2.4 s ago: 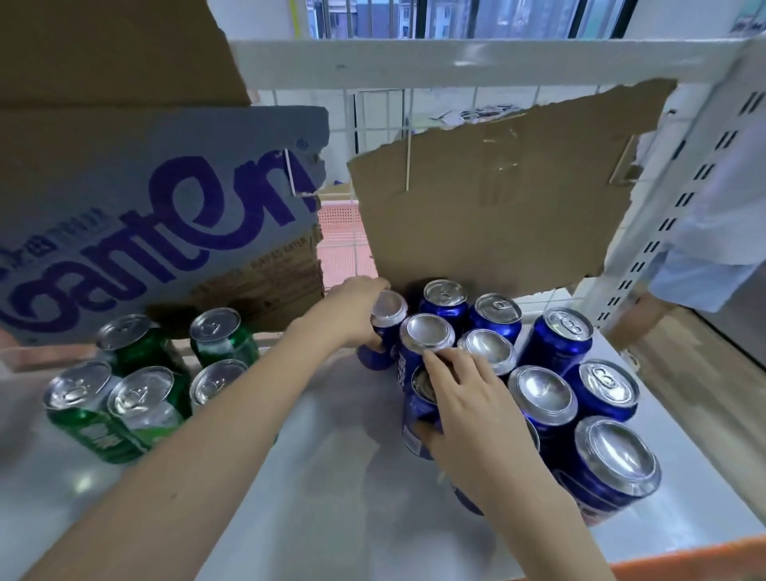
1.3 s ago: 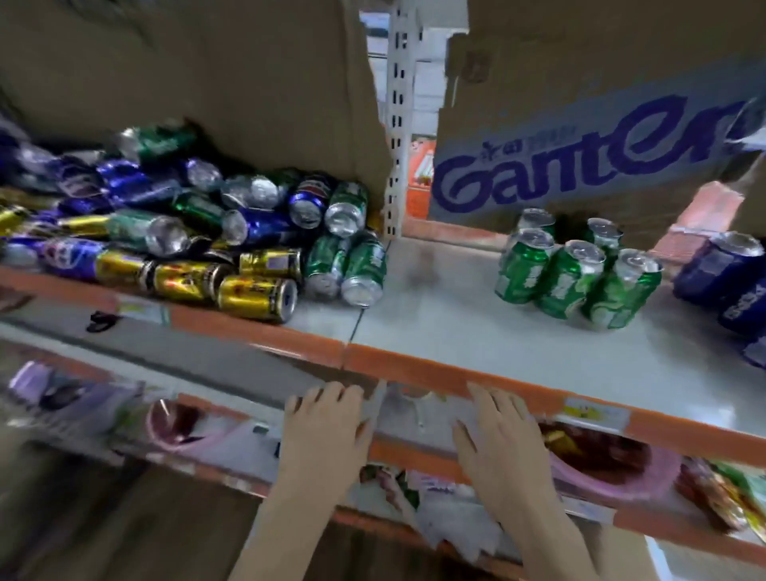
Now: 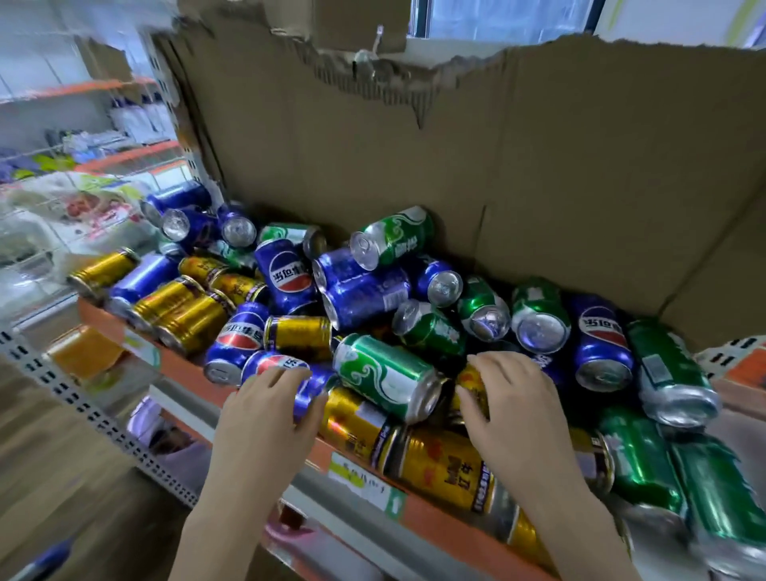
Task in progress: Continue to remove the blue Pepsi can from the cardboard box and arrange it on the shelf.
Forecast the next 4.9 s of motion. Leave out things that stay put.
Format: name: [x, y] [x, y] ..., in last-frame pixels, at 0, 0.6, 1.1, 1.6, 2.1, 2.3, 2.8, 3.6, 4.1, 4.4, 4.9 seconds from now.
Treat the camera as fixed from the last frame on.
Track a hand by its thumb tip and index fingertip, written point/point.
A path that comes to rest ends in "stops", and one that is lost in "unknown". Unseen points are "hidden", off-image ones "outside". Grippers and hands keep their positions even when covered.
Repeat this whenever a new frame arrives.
blue Pepsi can: [286, 276] [286, 276] [276, 262] [239, 244] [221, 254] [216, 257] [221, 248] [578, 572] hidden hidden hidden
blue Pepsi can: [144, 280] [144, 280] [144, 280] [148, 265] [175, 306] [176, 307] [125, 228] [427, 408] outside outside outside
left hand: [323, 397]/[309, 380] [224, 303]/[217, 286] [177, 285]/[180, 282] [161, 273]/[159, 263] [181, 289]/[163, 239] [177, 290]/[162, 240] [133, 233]/[104, 192] [440, 478]/[460, 334] unknown
right hand: [463, 389]/[471, 364] [297, 290]/[315, 273] [247, 267]/[265, 224] [212, 266]/[211, 227] [191, 270]/[189, 230] [185, 274]/[182, 234] [182, 263]/[184, 222] [498, 544]/[595, 517] unknown

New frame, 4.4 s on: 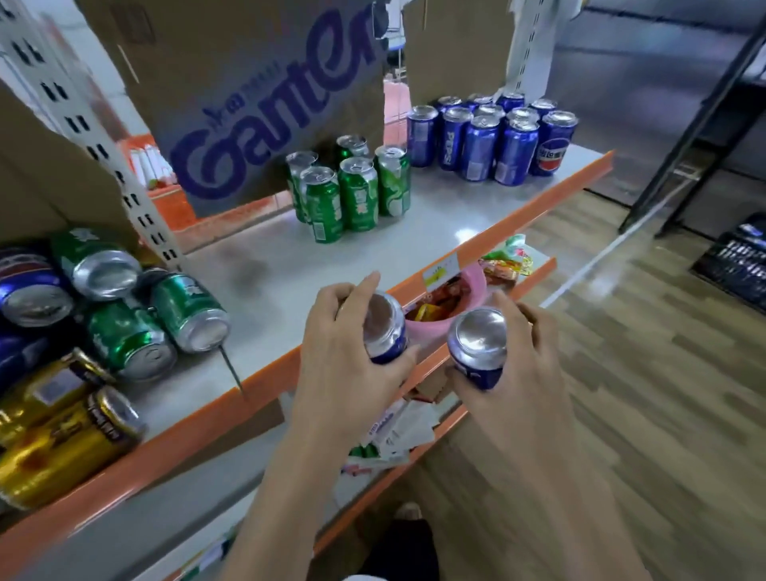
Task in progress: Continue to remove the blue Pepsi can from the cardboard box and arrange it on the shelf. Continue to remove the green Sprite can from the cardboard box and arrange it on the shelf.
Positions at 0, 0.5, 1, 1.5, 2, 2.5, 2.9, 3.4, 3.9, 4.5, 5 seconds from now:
blue Pepsi can: [481, 347] [508, 228] [495, 172] [493, 166] stops
blue Pepsi can: [382, 328] [445, 217] [442, 181] [444, 151] [441, 158] [442, 149] stops
left hand: [420, 350]/[380, 269] [474, 218]/[448, 171] [464, 180]/[443, 139] [462, 144]/[451, 114] [451, 146]/[442, 103] [464, 194]/[445, 163] [395, 336]/[372, 328] outside outside outside unknown
right hand: [451, 377]/[489, 299] [490, 241]/[508, 191] [484, 180]/[500, 140] [491, 165]/[494, 132] [501, 148]/[495, 134] [484, 164]/[483, 141] [420, 316]/[409, 291] [244, 522]/[210, 476] outside outside outside

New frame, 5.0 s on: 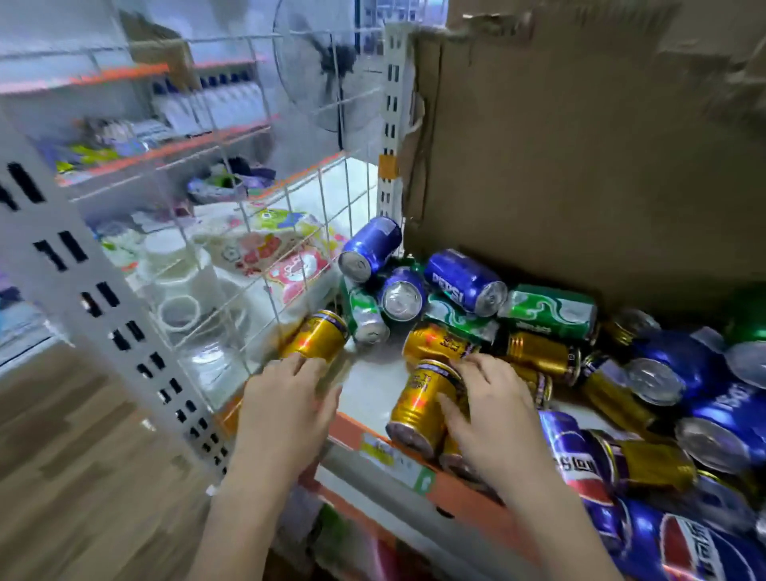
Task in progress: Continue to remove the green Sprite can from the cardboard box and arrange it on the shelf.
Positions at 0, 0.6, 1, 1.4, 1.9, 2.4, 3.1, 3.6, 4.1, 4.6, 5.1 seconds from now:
blue Pepsi can: [466, 283] [450, 277] [454, 278] [466, 277] [530, 269] outside hidden hidden hidden hidden hidden
blue Pepsi can: [370, 248] [370, 248] [381, 235] [366, 243] [418, 187] [746, 501] hidden hidden hidden hidden hidden
left hand: [337, 393]/[321, 388] [358, 352]/[349, 343] [403, 250]/[391, 222] [390, 259]/[398, 217] [431, 211]/[429, 157] outside unknown
right hand: [443, 402]/[455, 374] [443, 307]/[459, 245] [453, 307]/[470, 245] [465, 298]/[474, 245] [504, 296]/[548, 241] outside unknown

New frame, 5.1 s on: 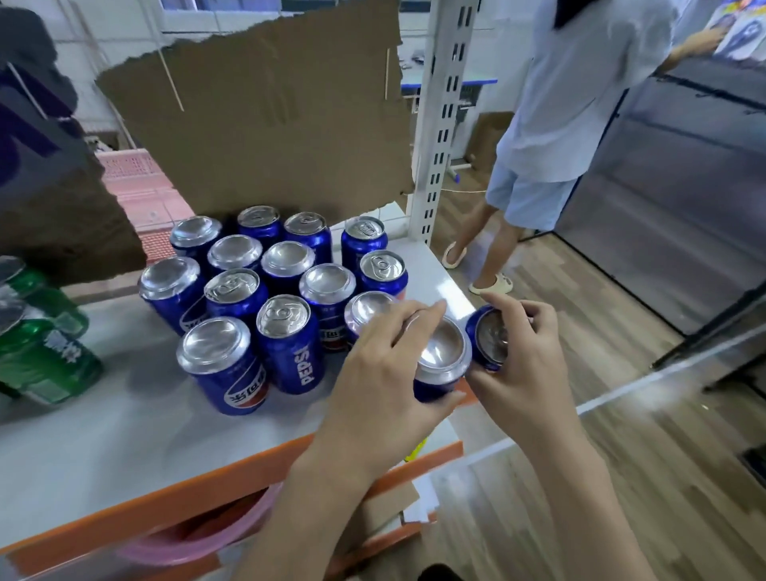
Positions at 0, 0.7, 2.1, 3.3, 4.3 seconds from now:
blue Pepsi can: [491, 338] [445, 244] hidden hidden hidden
blue Pepsi can: [437, 358] [426, 311] hidden hidden hidden
left hand: [462, 391]/[441, 300] [446, 342]/[411, 285] outside unknown
right hand: [469, 363]/[479, 293] [439, 256]/[427, 203] outside unknown

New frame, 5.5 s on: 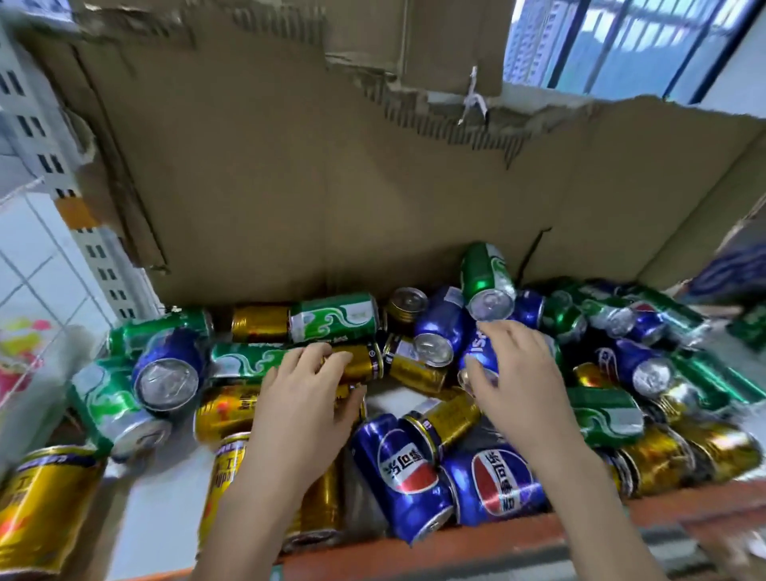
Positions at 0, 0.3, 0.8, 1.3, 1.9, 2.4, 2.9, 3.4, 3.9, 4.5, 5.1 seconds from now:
green Sprite can: [486, 280] [480, 281] [481, 255] [498, 279] [558, 378] outside outside outside outside outside outside
green Sprite can: [335, 319] [335, 319] [352, 314] [352, 316] [400, 352] [696, 550] outside outside outside [753, 325] [752, 323]
left hand: [354, 400]/[341, 367] [318, 376]/[304, 348] [378, 328]/[366, 273] [382, 335]/[370, 269] [446, 388]/[409, 297] outside/[749, 510] outside outside outside outside/[759, 285] outside
right hand: [470, 360]/[480, 328] [459, 252]/[487, 231] [458, 272]/[490, 225] [481, 307]/[521, 224] [503, 409]/[585, 327] outside outside outside outside outside outside

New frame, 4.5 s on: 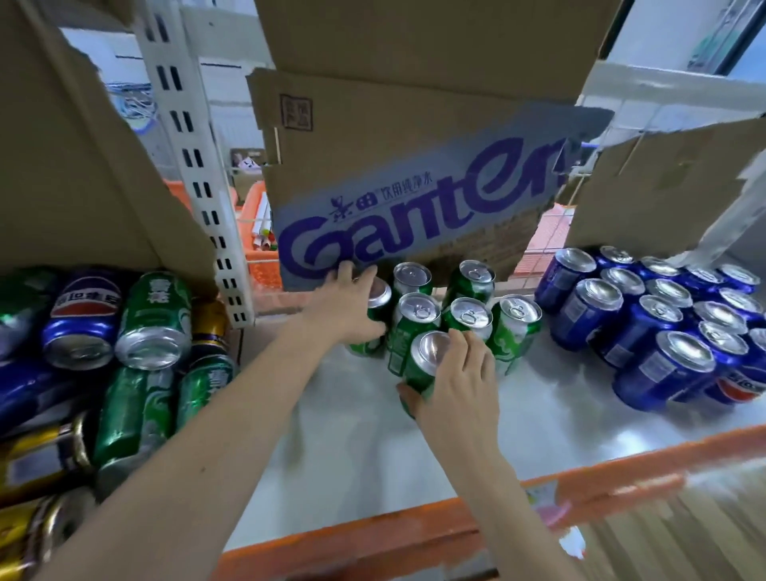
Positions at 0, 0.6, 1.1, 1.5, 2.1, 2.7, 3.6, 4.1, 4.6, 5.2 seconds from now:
green Sprite can: [156, 319] [156, 319] [156, 319] [156, 319] [155, 309] [178, 330] [221, 362] [429, 426] [484, 368] [497, 378]
green Sprite can: outside outside outside outside outside outside outside [303, 391] [387, 367] [378, 368]
left hand: [380, 323]/[372, 261] [327, 455]/[311, 432] [38, 464]/[20, 434] outside outside [24, 342]/outside outside [321, 424]/[313, 343] [402, 382]/[391, 331] [371, 372]/[355, 321]
right hand: [400, 396]/[452, 341] [352, 454]/[371, 398] [227, 436]/[248, 399] [111, 443]/[131, 393] [78, 362]/[124, 281] [128, 367]/[136, 298] [141, 398]/[155, 328] [376, 447]/[420, 383] [472, 382]/[490, 338] [440, 371]/[441, 339]

